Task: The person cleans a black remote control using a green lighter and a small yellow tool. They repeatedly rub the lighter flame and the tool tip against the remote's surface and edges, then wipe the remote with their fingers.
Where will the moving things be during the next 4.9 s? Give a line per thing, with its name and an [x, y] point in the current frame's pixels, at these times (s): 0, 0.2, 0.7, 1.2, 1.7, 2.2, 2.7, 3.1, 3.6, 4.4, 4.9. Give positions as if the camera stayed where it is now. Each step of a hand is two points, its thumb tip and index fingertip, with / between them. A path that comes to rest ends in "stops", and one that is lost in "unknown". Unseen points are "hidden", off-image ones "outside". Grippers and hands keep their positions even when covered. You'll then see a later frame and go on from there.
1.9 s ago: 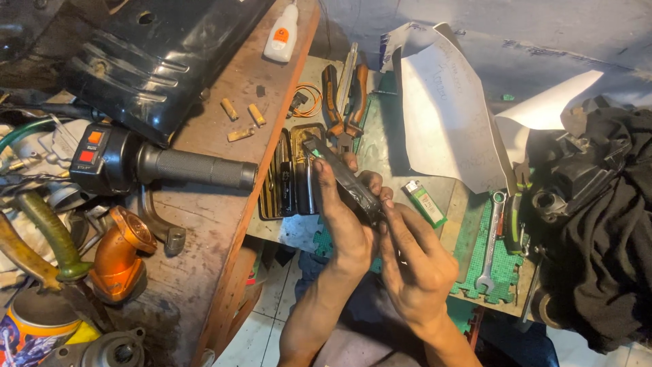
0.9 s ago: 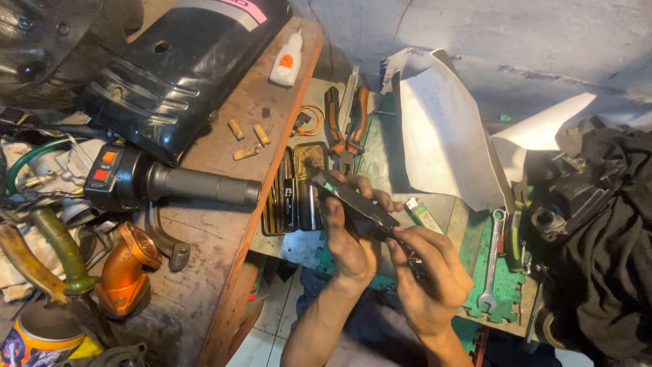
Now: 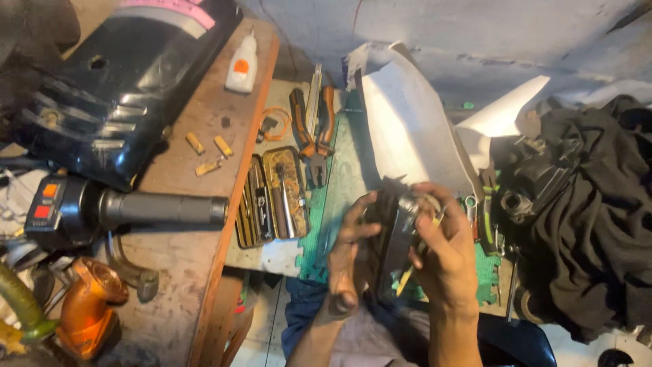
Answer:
black remote control: [390, 236] [386, 226] [365, 219] [367, 221] [370, 223] [375, 248] [372, 254] [371, 247] [362, 232] [345, 226] [339, 213]
small yellow tool: [418, 255] [422, 248] [417, 247] [436, 250] [432, 251] [433, 244] [432, 250] [425, 255] [443, 264] [423, 258] [421, 264]
left hand: [354, 300]/[374, 230] [386, 251]/[367, 237] [378, 239]/[355, 203] [381, 242]/[357, 209] [378, 245]/[363, 207] [376, 227]/[387, 195] [375, 218]/[379, 205] [367, 203]/[373, 195] [357, 199]/[363, 186] [354, 200]/[338, 179] [350, 184]/[333, 163]
right hand: [422, 219]/[418, 190] [410, 227]/[407, 191] [401, 243]/[409, 233] [402, 233]/[408, 226] [405, 238]/[407, 229] [394, 228]/[400, 221] [397, 236]/[402, 232] [396, 242]/[399, 235] [416, 254]/[417, 245] [384, 250]/[404, 227] [384, 257]/[404, 239]

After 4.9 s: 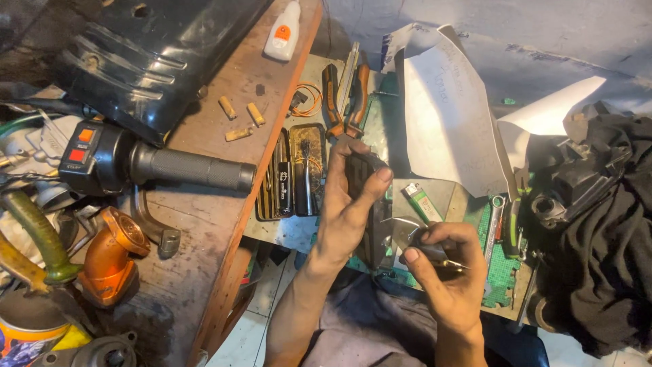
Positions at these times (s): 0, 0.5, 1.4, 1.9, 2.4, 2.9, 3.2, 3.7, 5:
black remote control: [371, 204] [339, 164] [383, 183] [408, 176] [371, 161] [384, 176] [386, 178] [415, 193] [385, 233]
small yellow tool: [448, 265] [458, 283] [450, 260] [443, 265] [451, 236] [437, 248] [436, 255] [469, 247] [451, 236]
clear plastic film scrap: [405, 233] [400, 247] hidden hidden hidden hidden hidden hidden hidden
left hand: [388, 175]/[370, 151] [340, 118]/[324, 104] [394, 176]/[361, 121] [409, 195]/[403, 138] [367, 188]/[352, 155] [387, 203]/[361, 166] [394, 212]/[384, 184] [399, 204]/[393, 184] [404, 228]/[412, 233]
right hand: [409, 253]/[432, 238] [421, 275]/[440, 262] [406, 244]/[429, 229] [399, 243]/[411, 241] [417, 217]/[437, 206] [404, 233]/[408, 209] [399, 240]/[406, 217] [441, 235]/[430, 214] [425, 244]/[430, 207]

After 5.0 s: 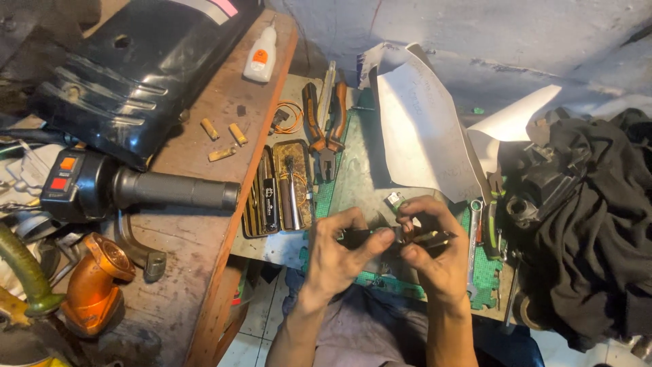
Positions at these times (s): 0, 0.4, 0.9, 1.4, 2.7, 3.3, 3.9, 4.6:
black remote control: [367, 240] [390, 223] [406, 233] [407, 248] [369, 216] [378, 210] [378, 213] [388, 226]
green lighter: [396, 205] [396, 205] [396, 205] [396, 205] [396, 205] [427, 226] [426, 223] [454, 219]
small yellow tool: [428, 238] [451, 236] [461, 246] [467, 254] hidden [400, 225] hidden hidden
left hand: [385, 233]/[394, 237] [401, 245]/[383, 197] [417, 255]/[404, 203] [421, 278]/[411, 219] [394, 237]/[374, 184] [383, 221]/[381, 186] [388, 225]/[381, 187] [398, 242]/[394, 198]
right hand: [403, 247]/[407, 212] [420, 231]/[423, 207] [430, 232]/[426, 229] [445, 248]/[433, 249] [401, 214]/[412, 184] [419, 232]/[431, 216] [405, 220]/[420, 195] [419, 220]/[416, 213]

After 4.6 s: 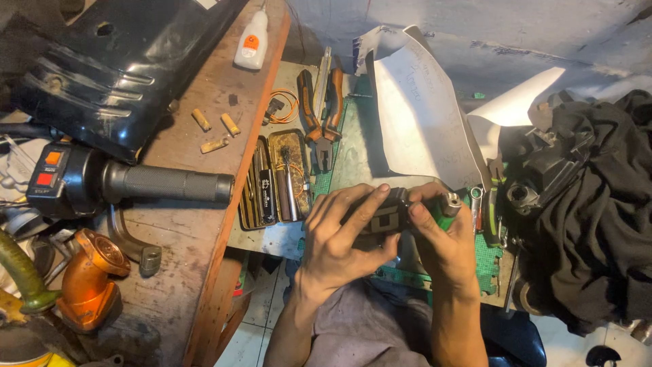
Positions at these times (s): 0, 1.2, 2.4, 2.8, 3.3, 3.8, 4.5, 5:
black remote control: [382, 216] [375, 223] [383, 217] [405, 210] [408, 220] [395, 216] [389, 224] [397, 230]
green lighter: [447, 207] [436, 223] [430, 213] [432, 213] [430, 224] [449, 231] [441, 236] [458, 236]
left hand: [393, 232]/[386, 187] [396, 235]/[383, 193] [398, 239]/[391, 191] [413, 227]/[410, 172] [419, 229]/[412, 193] [398, 226]/[400, 191] [392, 227]/[392, 209] [401, 234]/[398, 220]
right hand: [414, 208]/[411, 201] [406, 225]/[397, 213] [407, 228]/[405, 220] [416, 216]/[413, 204] [412, 231]/[409, 235] [428, 215]/[429, 206] [400, 229]/[412, 215] [425, 226]/[423, 216]

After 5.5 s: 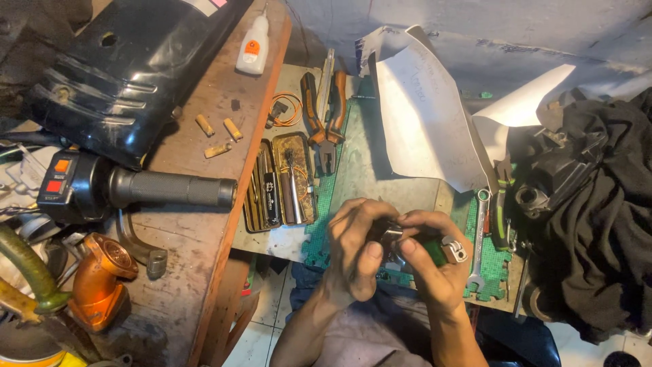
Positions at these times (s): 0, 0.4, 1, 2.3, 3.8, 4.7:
black remote control: [385, 232] [379, 217] [367, 214] [378, 200] [391, 217] [386, 219]
green lighter: [442, 251] [441, 223] [435, 238] [448, 221] [430, 269] [425, 237]
left hand: [379, 243]/[392, 218] [388, 233]/[383, 201] [381, 215]/[369, 184] [379, 208]/[381, 192] [379, 235]/[384, 233] [367, 236]/[365, 185]
right hand: [408, 243]/[409, 221] [421, 223]/[437, 185] [448, 222]/[437, 194] [413, 210]/[438, 192] [385, 240]/[410, 238] [383, 245]/[414, 212]

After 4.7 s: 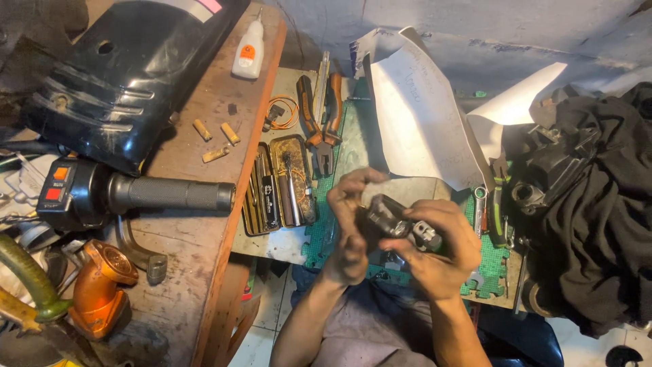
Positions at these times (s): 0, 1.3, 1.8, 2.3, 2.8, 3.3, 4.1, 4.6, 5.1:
black remote control: [385, 219] [373, 196] [380, 198] [376, 208] [389, 204] [368, 202] [358, 192] [389, 225] [356, 190]
green lighter: [425, 236] [400, 235] [413, 212] [403, 223] [424, 192] [429, 210] [445, 216] stops
small yellow tool: [394, 214] [394, 214] [394, 214] [394, 214] [394, 214] [394, 214] [386, 208] [446, 220] [413, 235]
left hand: [366, 235]/[364, 185] [373, 207]/[357, 163] [370, 207]/[379, 168] [370, 195]/[378, 185] [377, 205]/[390, 165] [356, 192]/[381, 190] [343, 196]/[367, 170] [380, 222]/[398, 201] [338, 177]/[337, 147]
right hand: [382, 245]/[413, 212] [411, 227]/[407, 220] [396, 214]/[399, 195] [380, 220]/[387, 199] [409, 198]/[417, 169] [407, 204]/[418, 180] [391, 221]/[390, 198] [412, 217]/[419, 183] [384, 241]/[389, 197]

